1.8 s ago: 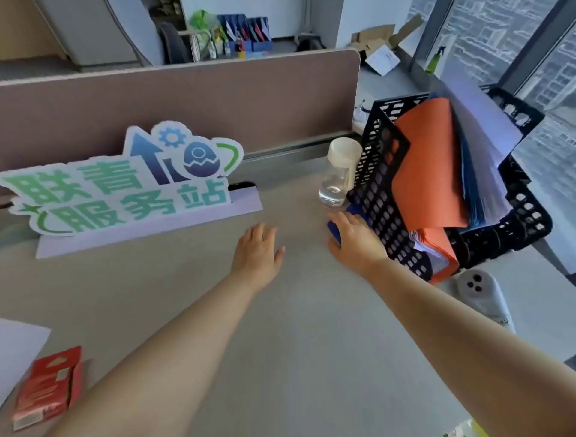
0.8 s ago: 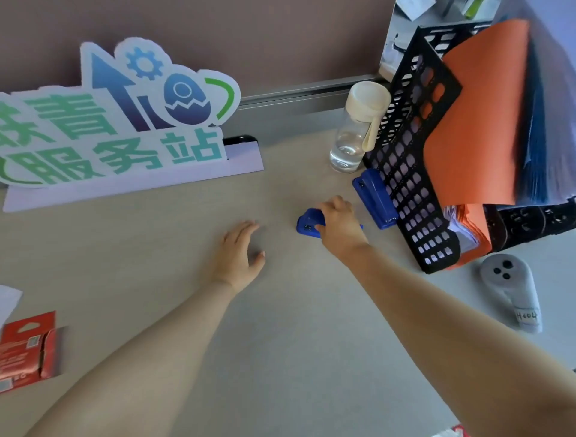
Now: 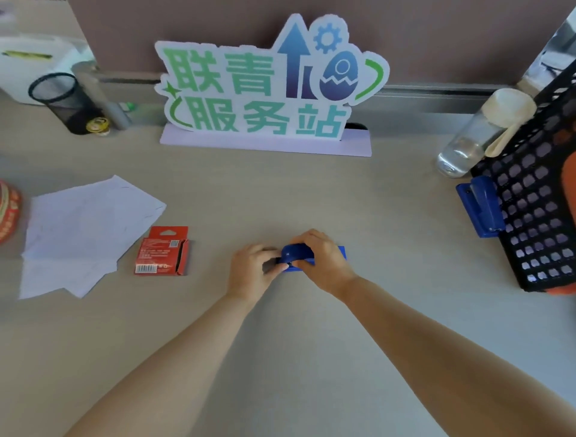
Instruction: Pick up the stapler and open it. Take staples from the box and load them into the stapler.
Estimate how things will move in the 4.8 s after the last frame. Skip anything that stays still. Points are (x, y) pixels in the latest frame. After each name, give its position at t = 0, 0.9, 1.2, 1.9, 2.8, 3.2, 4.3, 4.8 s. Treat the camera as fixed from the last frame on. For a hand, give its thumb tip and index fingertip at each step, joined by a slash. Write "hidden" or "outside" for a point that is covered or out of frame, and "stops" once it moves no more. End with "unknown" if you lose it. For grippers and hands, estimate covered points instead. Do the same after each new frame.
blue stapler: (311, 257) (301, 260) (308, 262) (323, 261) stops
red staple box: (163, 251) (163, 251) (163, 251) (163, 251) (169, 249) (181, 253) (225, 228) (226, 243)
left hand: (285, 265)/(284, 256) (273, 262)/(276, 251) (270, 274)/(278, 254) (274, 264)/(276, 251) (171, 284)/(171, 234) (181, 277)/(181, 230) (246, 252)/(224, 212) (238, 265)/(227, 218)
right hand: (296, 260)/(288, 246) (311, 251)/(301, 237) (335, 244)/(314, 220) (380, 261)/(373, 245) (235, 262)/(234, 247) (214, 260)/(213, 249) (246, 241)/(236, 231) (251, 252)/(255, 251)

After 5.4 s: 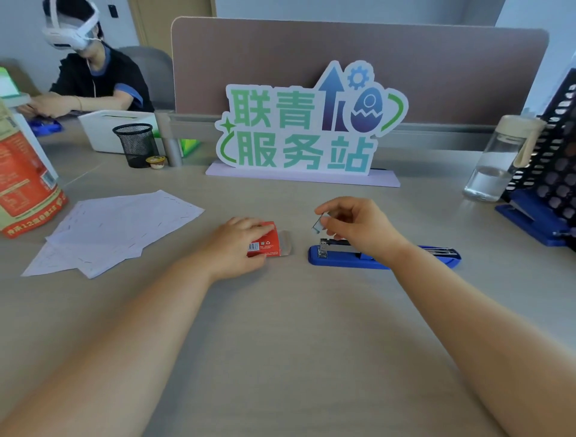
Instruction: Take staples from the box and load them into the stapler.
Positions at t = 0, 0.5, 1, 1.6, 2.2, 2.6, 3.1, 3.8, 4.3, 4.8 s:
red staple box: (265, 241) (253, 239) stops
short strip of staples: (320, 223) (326, 232) (339, 227) (352, 229) (339, 241) (339, 241) (339, 241) (332, 242) stops
strip of staples: hidden hidden (313, 233) (315, 221) (310, 222) (312, 223) (310, 222) (309, 221) (311, 220) (334, 228)
left hand: (267, 254)/(271, 222) (316, 248)/(311, 232) (306, 238)/(311, 231) (307, 224)/(310, 218) (304, 223)/(305, 218) (304, 224)/(305, 218) (304, 224)/(305, 220) (302, 223)/(303, 217) (305, 220)/(308, 218) (322, 222)/(329, 232)
right hand: (321, 219)/(315, 214) (325, 229)/(325, 222) (337, 228)/(337, 220) (347, 233)/(348, 224) (341, 240)/(340, 240) (342, 239)/(339, 239) (342, 240)/(341, 240) (359, 241)/(339, 212) (341, 236)/(339, 224) (337, 232)/(333, 215)

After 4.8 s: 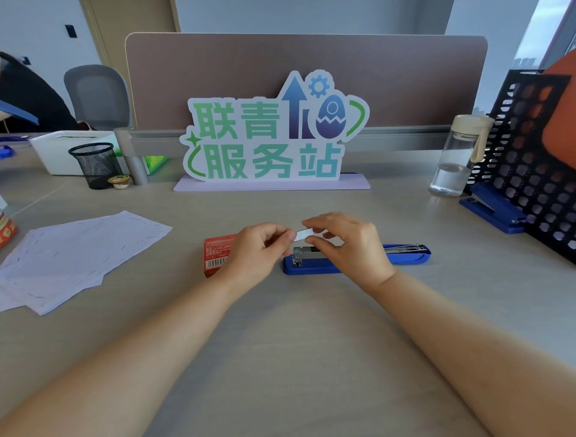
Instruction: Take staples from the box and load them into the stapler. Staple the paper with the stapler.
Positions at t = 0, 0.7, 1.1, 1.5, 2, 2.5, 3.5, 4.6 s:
blue stapler: (347, 260) (340, 260) (340, 260) (340, 260) (339, 261) (339, 261) (335, 253) (299, 267)
strip of staples: (304, 234) (320, 249) (322, 248) (324, 248) (323, 248) (319, 249) hidden hidden
left hand: (292, 230)/(299, 240) (301, 260)/(302, 238) (302, 262)/(302, 242) (301, 263)/(301, 243) (301, 265)/(301, 243) (301, 264)/(300, 240) (284, 261)/(288, 243) (216, 274)/(195, 229)
right hand: (308, 238)/(303, 221) (330, 245)/(320, 243) (334, 243)/(324, 241) (334, 244)/(324, 242) (333, 247)/(322, 246) (332, 249)/(318, 222) (369, 255)/(382, 233) (264, 233)/(292, 258)

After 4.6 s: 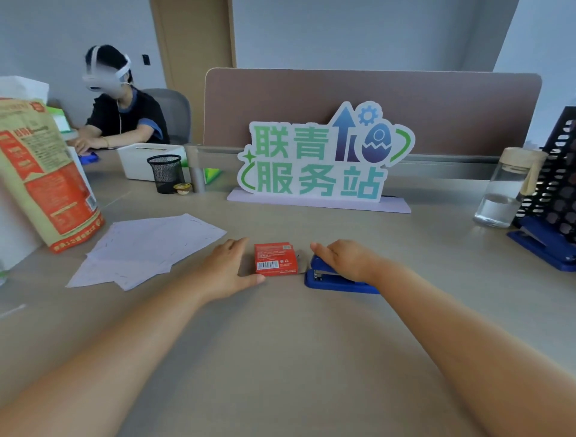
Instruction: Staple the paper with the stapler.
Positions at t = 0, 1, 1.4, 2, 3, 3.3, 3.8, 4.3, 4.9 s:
blue stapler: (342, 277) (237, 280) (237, 278) (242, 277) (244, 275) (244, 278) (237, 278) (240, 277) (237, 286)
white paper sheet with staple marks: (157, 248) (177, 249) (172, 255) (176, 276) (186, 289) (186, 290) stops
left hand: (266, 275)/(250, 234) (137, 281)/(136, 282) (126, 282)/(141, 285) (151, 311)/(163, 315) (160, 315)/(174, 274) (162, 316)/(167, 271) (161, 313)/(167, 270) (165, 314)/(173, 274) (168, 312)/(146, 267)
right hand: (312, 243)/(335, 268) (205, 240)/(224, 266) (205, 241)/(227, 257) (208, 238)/(230, 256) (199, 237)/(204, 246) (198, 247)/(198, 251) (195, 240)/(196, 250) (186, 246)/(191, 245) (179, 255)/(188, 236)

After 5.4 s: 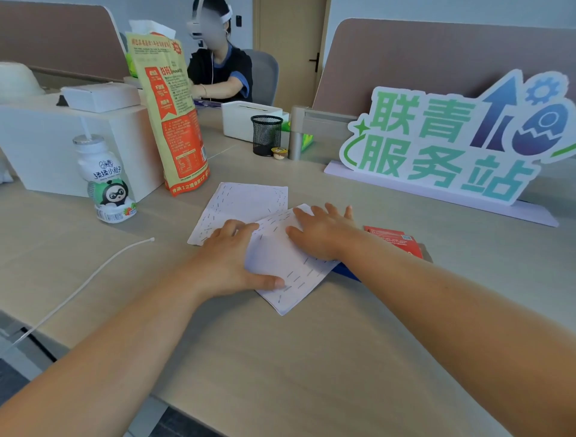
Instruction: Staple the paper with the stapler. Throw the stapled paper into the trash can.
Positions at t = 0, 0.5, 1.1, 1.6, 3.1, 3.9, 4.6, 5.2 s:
blue stapler: (346, 268) (347, 260) (331, 257) (331, 257) (331, 257) (331, 257) hidden hidden
white paper sheet with staple marks: (286, 259) (280, 255) (256, 229) (225, 221) (449, 262) outside hidden hidden
left hand: (286, 281)/(261, 219) (250, 242)/(256, 233) (206, 217)/(221, 212) (185, 210)/(195, 198) (500, 203)/(486, 199) outside unknown
right hand: (289, 225)/(295, 206) (303, 206)/(302, 197) (304, 205)/(293, 200) (293, 222)/(279, 216) (513, 224)/(529, 195) outside unknown

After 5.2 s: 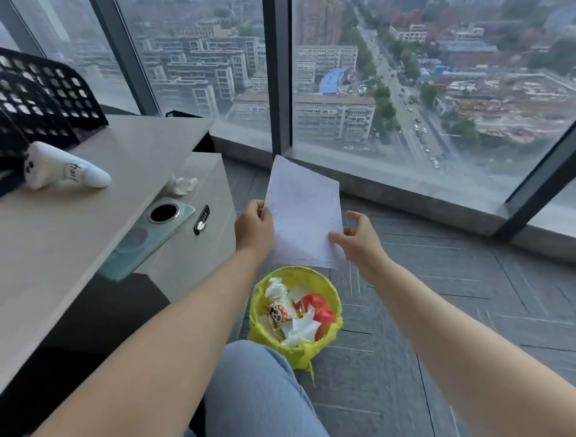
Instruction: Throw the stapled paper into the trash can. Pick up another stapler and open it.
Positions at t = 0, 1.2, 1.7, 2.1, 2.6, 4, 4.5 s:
white paper sheet with staple marks: (304, 214) (298, 308) (298, 308) (298, 308) hidden hidden hidden
left hand: (266, 207)/(268, 207) (260, 269)/(262, 266) (161, 218)/(166, 220) outside outside outside unknown
right hand: (328, 233)/(346, 214) (316, 266)/(317, 260) (238, 203)/(232, 196) outside outside outside unknown

